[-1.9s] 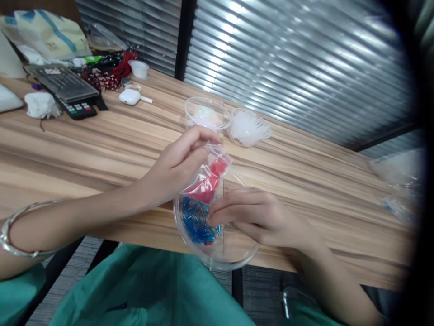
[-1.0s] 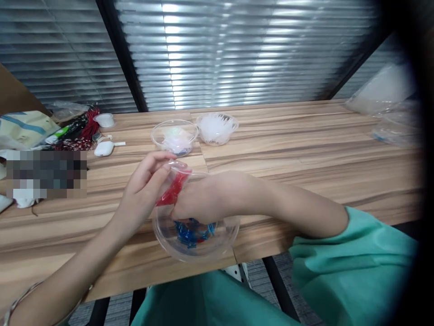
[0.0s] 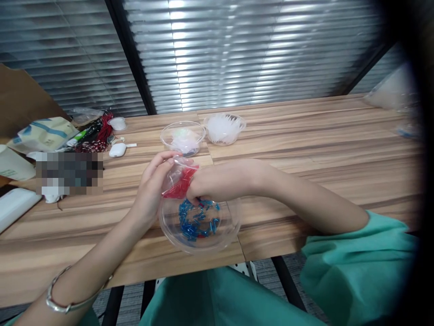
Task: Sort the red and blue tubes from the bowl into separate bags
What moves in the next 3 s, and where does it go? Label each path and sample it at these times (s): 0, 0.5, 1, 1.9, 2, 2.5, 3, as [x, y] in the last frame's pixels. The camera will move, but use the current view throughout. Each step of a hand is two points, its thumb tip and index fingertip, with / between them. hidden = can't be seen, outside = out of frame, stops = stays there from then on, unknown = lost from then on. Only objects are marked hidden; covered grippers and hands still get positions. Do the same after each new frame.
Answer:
small clear zip bag of red tubes: [180, 179] [183, 181] [182, 183] [186, 192] [187, 194] [185, 192] [193, 184]
left hand: [178, 159]/[181, 156] [180, 162]/[184, 158] [179, 161]/[183, 158] [184, 167]/[188, 165] [185, 167]/[189, 165] [180, 165]/[183, 162] [180, 166]/[195, 164]

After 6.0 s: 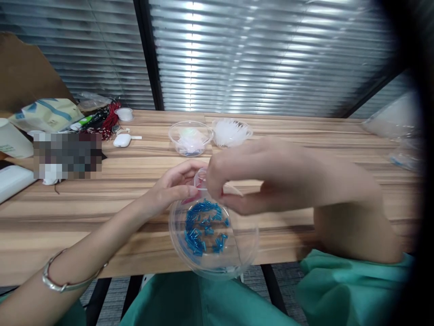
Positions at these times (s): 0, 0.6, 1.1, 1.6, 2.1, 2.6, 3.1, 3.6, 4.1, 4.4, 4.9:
small clear zip bag of red tubes: [201, 185] [202, 183] [193, 187] [198, 181] [200, 196] [201, 196] [199, 200] [196, 198] [197, 198] [198, 196] [184, 200]
left hand: [200, 192]/[209, 180] [198, 191]/[211, 170] [187, 178]/[205, 167] [186, 159]/[197, 162] [191, 169]/[191, 182] [189, 170]/[191, 182] [191, 173]/[196, 180] [185, 169]/[193, 177] [186, 169]/[195, 173] [185, 166]/[193, 172] [183, 168]/[180, 177]
right hand: [227, 197]/[219, 211] [211, 178]/[206, 186] [207, 188]/[197, 182] [206, 162]/[203, 153] [199, 171]/[185, 159] [198, 170]/[185, 161] [196, 174]/[183, 168] [191, 173]/[200, 179] [192, 172]/[203, 180] [201, 170]/[222, 175] [193, 171]/[218, 181]

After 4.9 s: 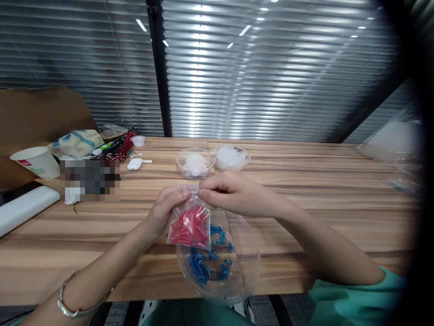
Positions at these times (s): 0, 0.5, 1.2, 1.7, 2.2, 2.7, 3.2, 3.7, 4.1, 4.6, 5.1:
small clear zip bag of red tubes: [191, 221] [196, 214] [191, 187] [195, 164] [194, 157] stops
small clear zip bag: hidden hidden hidden hidden hidden hidden [227, 137] [197, 170] [194, 172] [187, 187] [188, 182]
left hand: [191, 192]/[188, 200] [191, 188]/[191, 198] [186, 175]/[193, 179] [190, 178]/[188, 173] [182, 186]/[181, 181] [185, 189]/[183, 185] [186, 189]/[186, 185] [185, 178]/[198, 178] [195, 185]/[195, 187] [200, 188]/[197, 191] [199, 184]/[195, 190]
right hand: [200, 195]/[221, 204] [192, 192]/[204, 208] [197, 168]/[208, 182] [207, 157]/[207, 161] [221, 157]/[208, 156] [234, 155]/[235, 154] [238, 135]/[234, 140] [205, 157]/[220, 165] [204, 159]/[209, 161] [191, 201]/[193, 192] [196, 186]/[201, 188]

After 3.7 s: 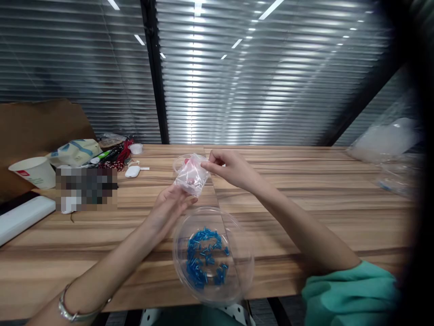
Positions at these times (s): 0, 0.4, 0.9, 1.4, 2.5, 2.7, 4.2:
small clear zip bag: [193, 176] [190, 177] [184, 192] [184, 187] [191, 202] [190, 204] [198, 227]
left hand: [181, 184]/[194, 184] [191, 190]/[191, 193] [195, 193]/[193, 196] [194, 189]/[191, 195] [206, 225]/[197, 180] [206, 231]/[199, 186] [200, 224]/[196, 213]
right hand: [200, 163]/[214, 171] [199, 165]/[204, 167] [187, 206]/[189, 197] [191, 192]/[196, 193] [191, 210]/[200, 223] [189, 209]/[198, 223] [188, 216]/[183, 223]

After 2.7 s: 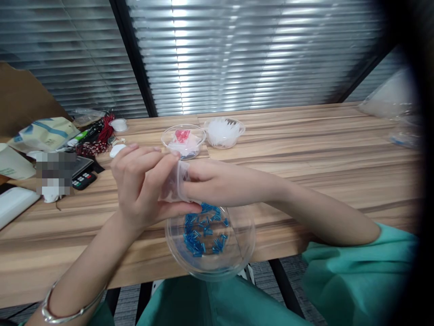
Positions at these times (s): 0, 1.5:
small clear zip bag: [176, 182] [189, 206]
left hand: [200, 208]/[184, 158] [193, 202]/[186, 191]
right hand: [176, 188]/[187, 203] [176, 196]/[170, 204]

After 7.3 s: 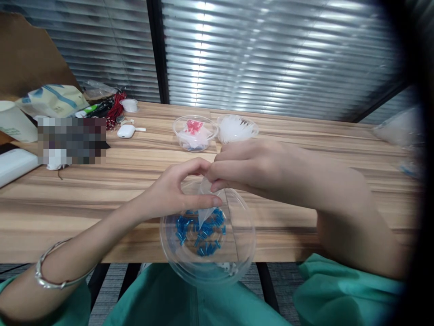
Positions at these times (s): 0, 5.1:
left hand: [220, 203]/[218, 183] [217, 202]/[218, 171]

